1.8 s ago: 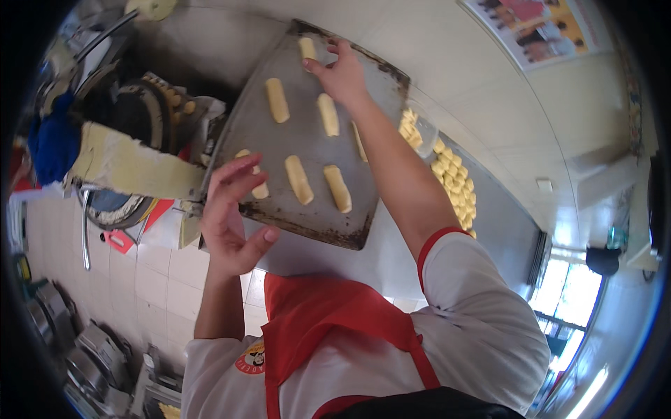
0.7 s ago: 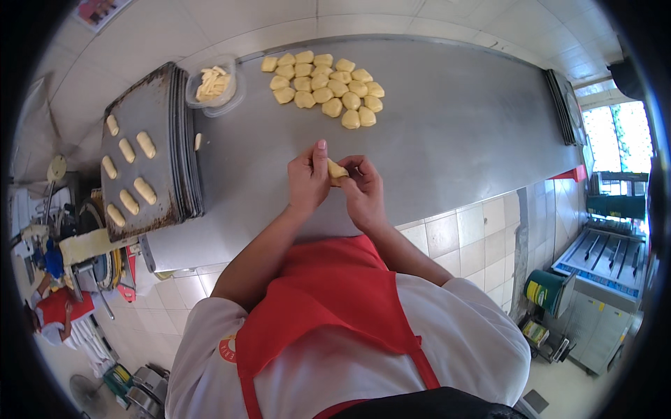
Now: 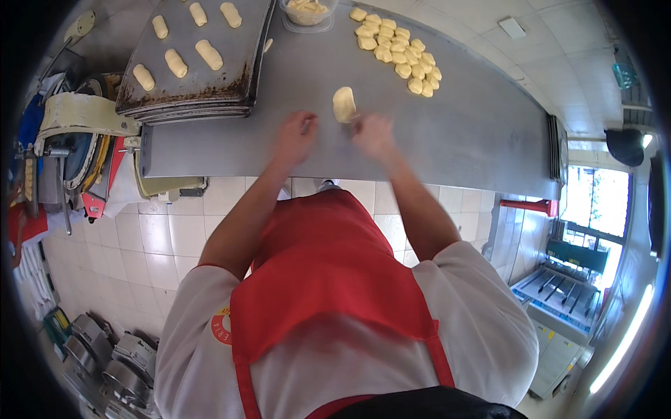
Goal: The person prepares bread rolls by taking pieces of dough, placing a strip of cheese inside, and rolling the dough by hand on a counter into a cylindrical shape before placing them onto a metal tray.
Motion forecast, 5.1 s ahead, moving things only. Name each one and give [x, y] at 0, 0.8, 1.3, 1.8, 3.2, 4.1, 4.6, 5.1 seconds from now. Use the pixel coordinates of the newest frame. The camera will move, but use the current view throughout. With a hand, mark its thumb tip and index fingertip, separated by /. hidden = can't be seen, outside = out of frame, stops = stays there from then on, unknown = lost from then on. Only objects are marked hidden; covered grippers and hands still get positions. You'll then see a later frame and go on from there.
piece of yellow dough: [344, 105] [342, 112] [336, 117] [336, 117] [342, 122] stops
left hand: [313, 121]/[311, 113] [336, 138]/[330, 120] [290, 12]/[279, 8] [316, 19]/[307, 16] [333, 120]/[332, 106] [333, 123]/[334, 105] [334, 132]/[334, 113] [334, 132]/[334, 114]
right hand: [367, 121]/[367, 113] [359, 140]/[353, 120] [400, 134]/[397, 119] [395, 100]/[392, 87] [339, 127]/[338, 112] [341, 127]/[339, 111] [345, 133]/[345, 118] [341, 137]/[342, 117]

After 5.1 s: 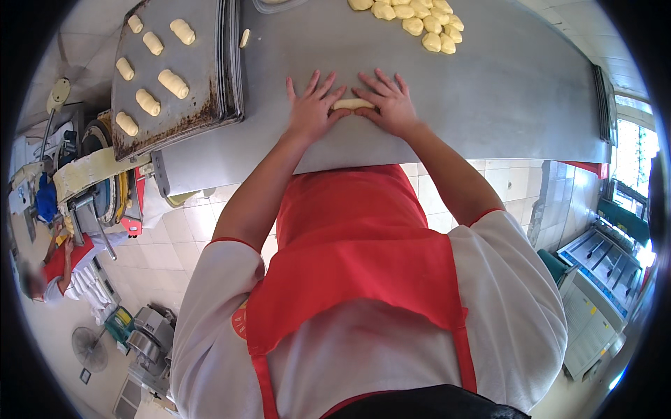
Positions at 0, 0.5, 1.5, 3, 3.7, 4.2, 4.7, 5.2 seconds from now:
piece of yellow dough: [352, 105] [358, 112] [241, 14] hidden [163, 1] stops
piece of yellow dough: [360, 3] [360, 3] [360, 3] [366, 7] outside [358, 82] [355, 96] [346, 110]
left hand: [349, 113]/[345, 92] [352, 124]/[347, 99] [216, 51]/outside [312, 18]/[318, 16] [272, 68]/[292, 72] [355, 124]/[359, 106] [346, 143]/[346, 119] outside
right hand: [358, 116]/[356, 94] [361, 121]/[359, 97] [272, 36]/[261, 5] [378, 18]/[368, 10] [421, 19]/[423, 9] [368, 121]/[364, 97] [376, 145]/[368, 115] [429, 112]/[419, 94]

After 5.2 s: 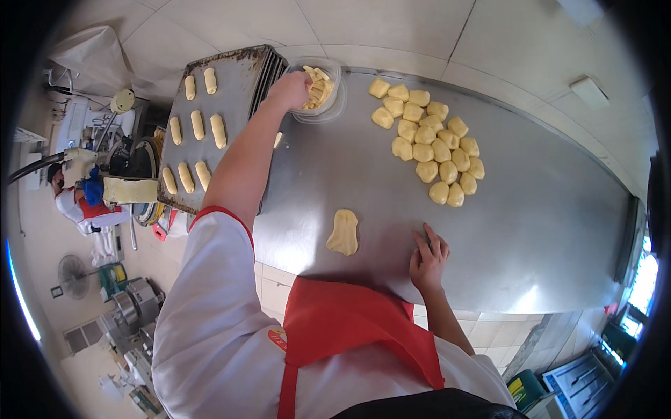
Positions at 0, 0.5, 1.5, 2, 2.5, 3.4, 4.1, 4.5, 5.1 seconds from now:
piece of yellow dough: [343, 233] [343, 233] [351, 232] [347, 230] [350, 232] [351, 235] [348, 237] [348, 246] [345, 245]
left hand: [302, 89]/[308, 84] [297, 103]/[305, 98] [346, 219]/[350, 206] [346, 224]/[350, 207] [346, 229]/[352, 209] [345, 237]/[352, 218] [343, 242]/[349, 221] [342, 249]/[347, 229] [336, 247]/[327, 227]
right hand: [419, 253]/[416, 234] [418, 255]/[415, 239] [361, 222]/[363, 209] [359, 228]/[362, 210] [352, 230]/[355, 212] [350, 242]/[356, 220] [349, 246]/[356, 223] [348, 253]/[354, 234] [354, 249]/[368, 240]

